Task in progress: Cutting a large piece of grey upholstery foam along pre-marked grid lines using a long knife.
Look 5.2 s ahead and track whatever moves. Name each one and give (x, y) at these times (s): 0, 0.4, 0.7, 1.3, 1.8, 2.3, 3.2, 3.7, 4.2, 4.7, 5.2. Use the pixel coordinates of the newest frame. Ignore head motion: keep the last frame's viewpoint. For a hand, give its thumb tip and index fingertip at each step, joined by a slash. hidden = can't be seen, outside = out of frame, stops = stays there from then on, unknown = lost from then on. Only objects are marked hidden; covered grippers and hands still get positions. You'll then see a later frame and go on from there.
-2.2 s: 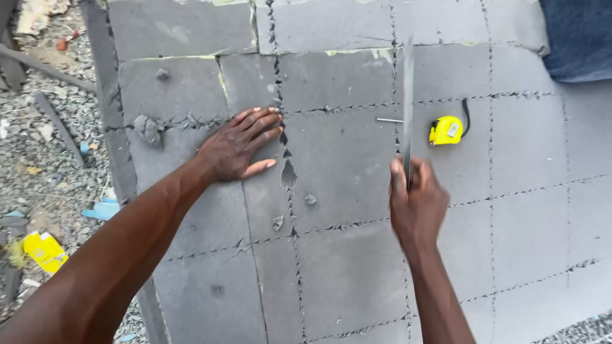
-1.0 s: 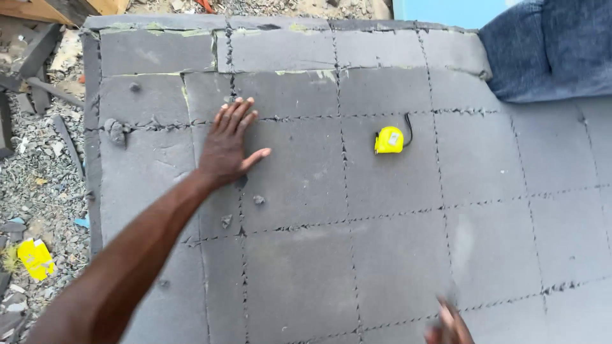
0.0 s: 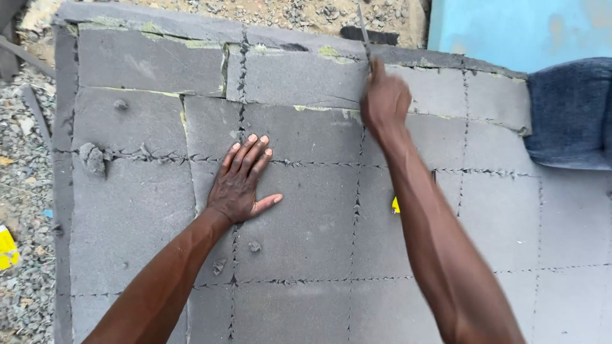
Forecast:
long knife: (365, 38) (369, 59) (367, 85) (363, 161) (360, 164) (359, 166) (358, 198) (359, 220) (352, 287) outside (360, 299)
right hand: (377, 59)/(367, 97) (380, 113)/(375, 89) (368, 121)/(367, 101) (358, 202)/(361, 179) (359, 199)/(361, 179) (358, 194)/(363, 171) (358, 234)/(362, 212) (359, 261)/(360, 236) (359, 325)/(360, 299) outside outside/(364, 337)

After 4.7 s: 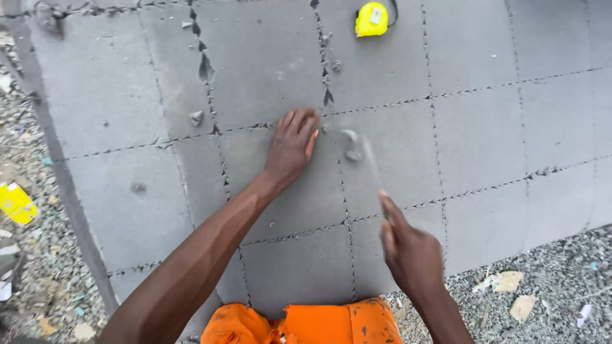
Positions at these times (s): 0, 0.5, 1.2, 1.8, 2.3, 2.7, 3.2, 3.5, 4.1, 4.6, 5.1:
long knife: (374, 172) (343, 136) (334, 139) (336, 136) (340, 158) (347, 196) (344, 199) (346, 225) (348, 233) (347, 261) (351, 309)
left hand: (315, 134)/(318, 121) (315, 87)/(312, 93) (309, 153)/(313, 127) (310, 152)/(313, 129) (311, 152)/(311, 129) (313, 161)/(317, 133) (325, 243)/(327, 219) stops
right hand: (382, 228)/(375, 195) (353, 195)/(354, 170) (347, 191)/(345, 165) (344, 175)/(341, 155) (349, 197)/(346, 178) (357, 236)/(355, 213) (356, 238)/(354, 217) (355, 267)/(353, 244) (355, 276)/(351, 254) (355, 308)/(352, 283) outside/(358, 323)

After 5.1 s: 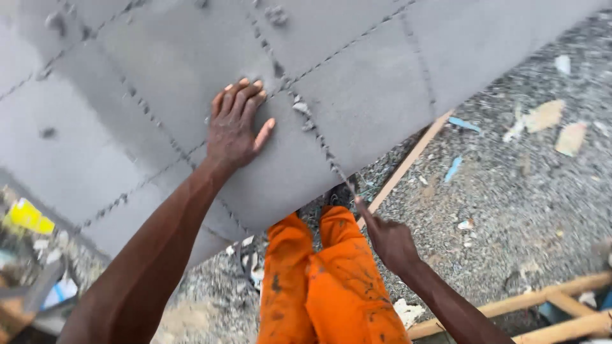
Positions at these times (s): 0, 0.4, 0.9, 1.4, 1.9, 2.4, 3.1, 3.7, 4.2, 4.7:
long knife: (348, 184) (355, 190) (354, 210) (333, 192) (299, 152) (311, 157) (324, 159) (332, 165) (336, 182) (342, 190)
left hand: (276, 114)/(265, 90) (341, 136)/(336, 113) (340, 143)/(338, 125) (334, 138)/(333, 118) (337, 138)/(332, 105) (353, 159)/(353, 129) (362, 153)/(358, 127) (358, 153)/(352, 128) (349, 145)/(345, 117) (342, 152)/(336, 121)
right hand: (372, 220)/(358, 194) (373, 225)/(370, 210) (380, 260)/(378, 238) (329, 207)/(327, 198) (299, 168)/(297, 152) (308, 165)/(308, 161) (321, 171)/(317, 166) (331, 171)/(326, 168) (337, 184)/(332, 179) (350, 188)/(343, 182)

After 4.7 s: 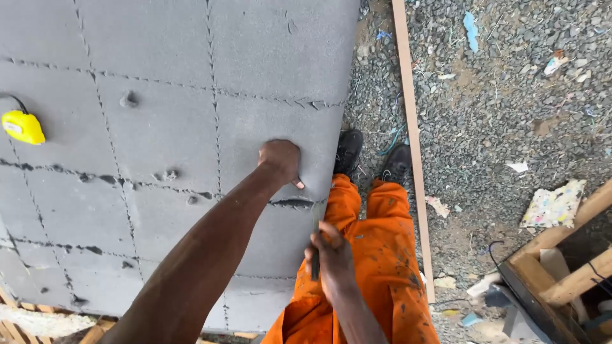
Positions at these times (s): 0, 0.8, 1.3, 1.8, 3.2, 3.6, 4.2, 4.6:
long knife: (316, 234) (340, 236) (237, 132) (160, 53) outside outside outside outside
left hand: (303, 192)/(283, 172) (313, 149)/(316, 148) (316, 150)/(320, 152) (63, 91)/(5, 108) (53, 104)/(19, 117) (49, 104)/(18, 116) (55, 100)/(20, 115) (47, 102)/(13, 115)
right hand: (315, 233)/(317, 222) (186, 303)/(203, 249) unknown

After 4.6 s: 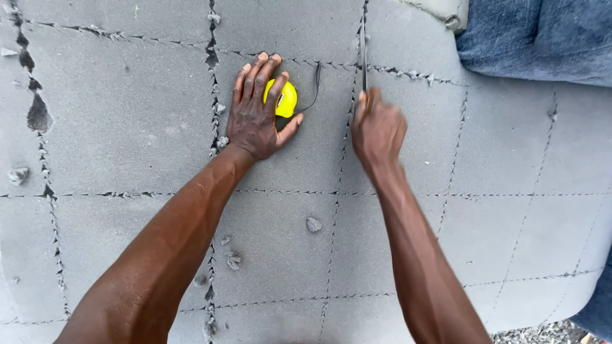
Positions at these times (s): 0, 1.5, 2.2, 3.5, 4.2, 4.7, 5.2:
long knife: (364, 65) (351, 170) (345, 208) (348, 176) (342, 189) (343, 176) (341, 199)
right hand: (364, 94)/(366, 98) (350, 216)/(352, 218) (336, 266)/(344, 259) (341, 225)/(342, 227) (337, 227)/(342, 224) (339, 204)/(348, 194) (340, 226)/(343, 224)

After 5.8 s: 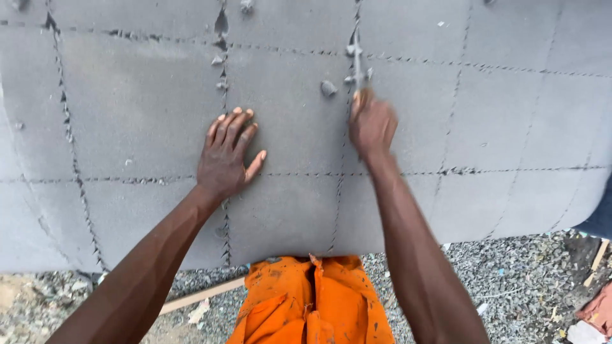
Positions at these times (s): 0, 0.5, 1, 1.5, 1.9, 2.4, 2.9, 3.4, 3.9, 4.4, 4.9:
long knife: (358, 67) (371, 168) (349, 94) (352, 102) (348, 120) (349, 130) (346, 136) (358, 179) (344, 134) (342, 153) (340, 195)
right hand: (356, 103)/(358, 109) (367, 208)/(368, 215) (351, 128)/(355, 131) (353, 123)/(354, 127) (351, 144)/(348, 156) (348, 152)/(351, 158) (347, 157)/(349, 152) (352, 223)/(353, 224) (341, 158)/(345, 158) (342, 171)/(344, 176) (340, 211)/(343, 209)

